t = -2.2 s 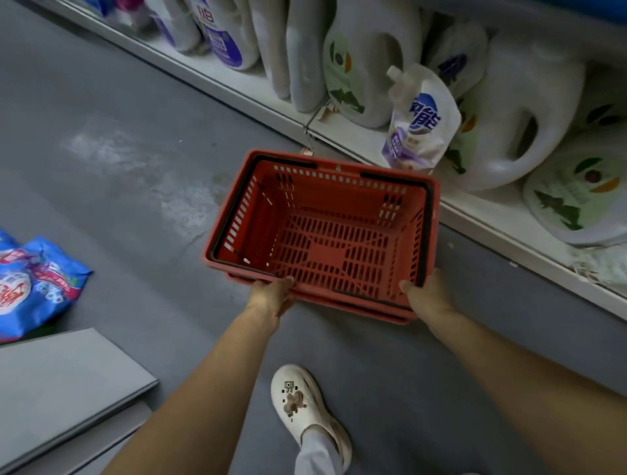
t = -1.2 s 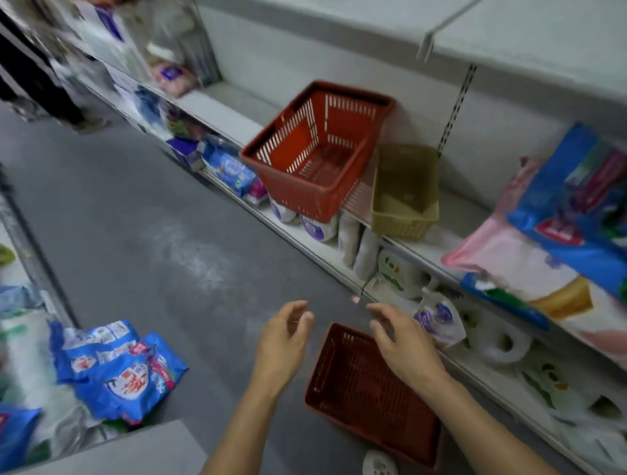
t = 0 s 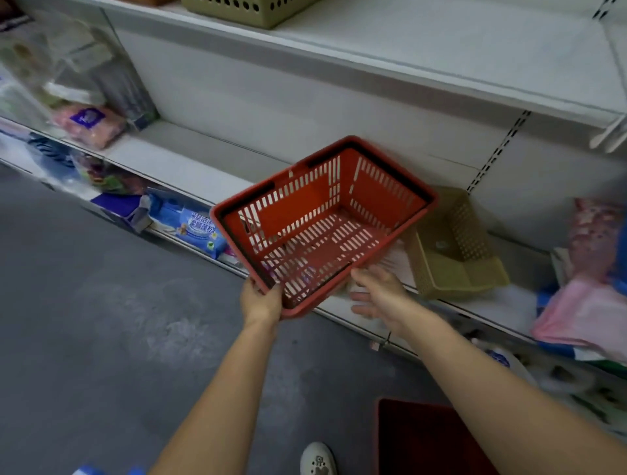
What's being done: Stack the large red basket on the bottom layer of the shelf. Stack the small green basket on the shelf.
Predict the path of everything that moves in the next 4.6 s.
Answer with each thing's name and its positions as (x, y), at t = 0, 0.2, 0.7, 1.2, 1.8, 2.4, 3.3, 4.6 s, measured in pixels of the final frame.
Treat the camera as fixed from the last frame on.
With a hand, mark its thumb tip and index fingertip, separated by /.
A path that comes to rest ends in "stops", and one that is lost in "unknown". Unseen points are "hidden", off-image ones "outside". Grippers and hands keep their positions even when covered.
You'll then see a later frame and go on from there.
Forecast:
large red shopping basket: (321, 225) (289, 271) (300, 384) (459, 453) (475, 463) (456, 470) (456, 470) hidden
small green basket: (453, 245) (453, 245) (453, 245) (453, 245) (453, 245) (453, 245) (450, 243) (426, 56)
left hand: (284, 283)/(270, 274) (226, 360)/(220, 340) outside outside outside outside (343, 334)/(343, 327) outside
right hand: (352, 267)/(356, 267) (345, 281)/(342, 289) (404, 463)/(396, 458) outside outside outside (447, 278)/(436, 292) outside

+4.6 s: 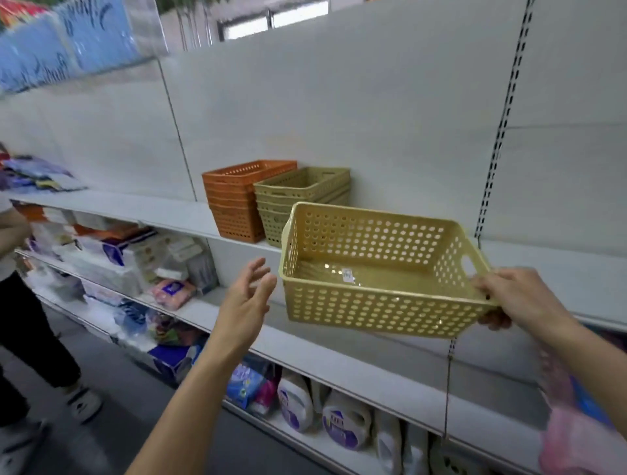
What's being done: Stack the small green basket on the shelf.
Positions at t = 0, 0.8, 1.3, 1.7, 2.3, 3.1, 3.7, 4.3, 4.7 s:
small green basket: (382, 272) (296, 172) (308, 166) (304, 169) (309, 182) (320, 188) (359, 191) (576, 228) outside
stack of small green baskets: (299, 194) (299, 194) (299, 194) (299, 194) (299, 194) (295, 217) (342, 228) (598, 304) outside
left hand: (271, 275)/(264, 255) (267, 164)/(259, 151) (248, 181)/(242, 161) (249, 187)/(245, 170) (250, 190)/(245, 172) (256, 169)/(274, 182) (318, 188)/(329, 194) (609, 228)/(587, 231) outside
right hand: (474, 283)/(478, 303) (278, 115)/(285, 116) (296, 150)/(291, 137) (287, 144)/(285, 142) (288, 181)/(291, 181) (310, 181)/(323, 183) (383, 187)/(368, 199) outside outside

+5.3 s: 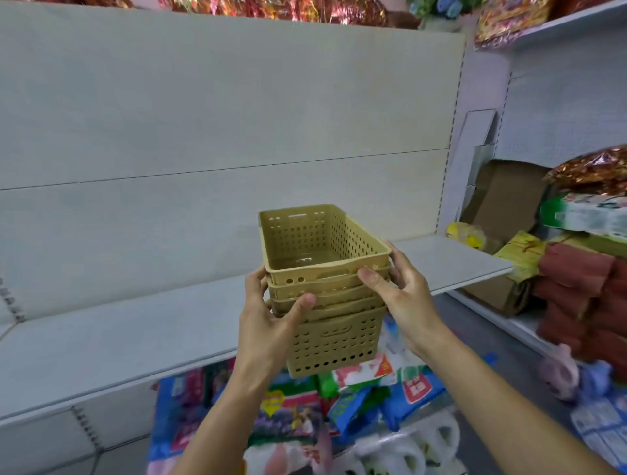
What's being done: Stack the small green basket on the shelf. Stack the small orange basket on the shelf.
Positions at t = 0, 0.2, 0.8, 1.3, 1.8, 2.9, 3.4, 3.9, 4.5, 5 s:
small green basket: (321, 245) (388, 227) (433, 201) (426, 200) stops
stack of small green baskets: (330, 318) (398, 288) (442, 246) (421, 241) stops
left hand: (321, 295)/(290, 265) (404, 261)/(366, 238) (449, 225)/(425, 212) (419, 268)/(392, 245) outside/(98, 471) unknown
right hand: (366, 267)/(378, 237) (438, 239)/(439, 222) (476, 209)/(479, 203) (435, 266)/(432, 248) (203, 430)/(196, 412) outside unknown

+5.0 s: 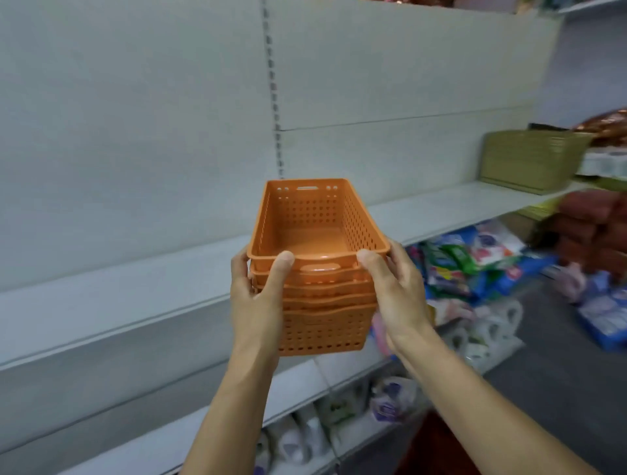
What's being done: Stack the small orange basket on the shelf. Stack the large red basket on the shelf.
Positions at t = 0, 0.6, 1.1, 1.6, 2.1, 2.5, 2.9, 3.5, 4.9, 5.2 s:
stack of large red shopping baskets: hidden hidden hidden hidden hidden hidden hidden (500, 404) outside (484, 444)
large red shopping basket: (436, 451) (436, 451) (436, 451) (436, 451) (436, 451) (436, 451) (436, 451) (436, 451) (461, 474) (474, 445)
stack of small orange baskets: (315, 269) (479, 236) (522, 190) (526, 175) (519, 160) (529, 159) stops
left hand: (297, 251)/(279, 239) (502, 210)/(472, 197) (539, 165)/(516, 158) (544, 147)/(519, 147) (533, 138)/(515, 140) (551, 158)/(526, 148) (533, 238)/(508, 234) (509, 396)/(500, 397) outside (521, 473)/outside
right hand: (369, 251)/(369, 234) (570, 213)/(571, 200) (591, 165)/(586, 158) (579, 147)/(575, 140) (552, 144)/(541, 138) (552, 163)/(551, 142) (543, 230)/(527, 220) (519, 356)/(499, 350) (495, 432)/(493, 432) (509, 394)/(504, 394)

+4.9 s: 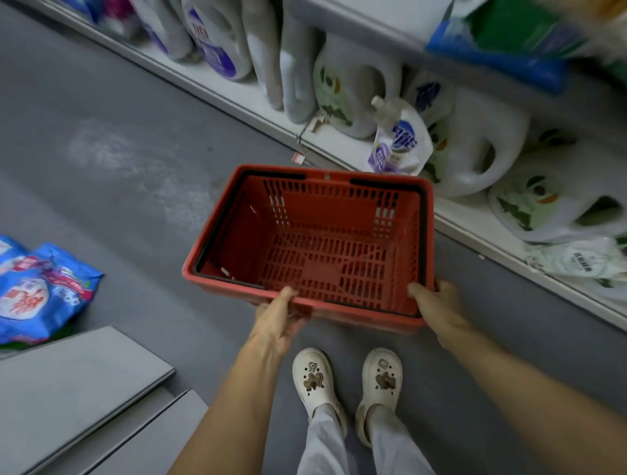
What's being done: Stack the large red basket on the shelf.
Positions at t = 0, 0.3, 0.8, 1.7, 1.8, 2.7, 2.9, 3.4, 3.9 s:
stack of large red shopping baskets: (315, 250) (308, 230) hidden hidden hidden hidden hidden hidden hidden
large red shopping basket: (315, 245) (308, 219) hidden hidden hidden hidden hidden hidden hidden
left hand: (300, 294)/(296, 293) (290, 299)/(287, 302) unknown
right hand: (408, 285)/(407, 283) (471, 272)/(468, 267) unknown

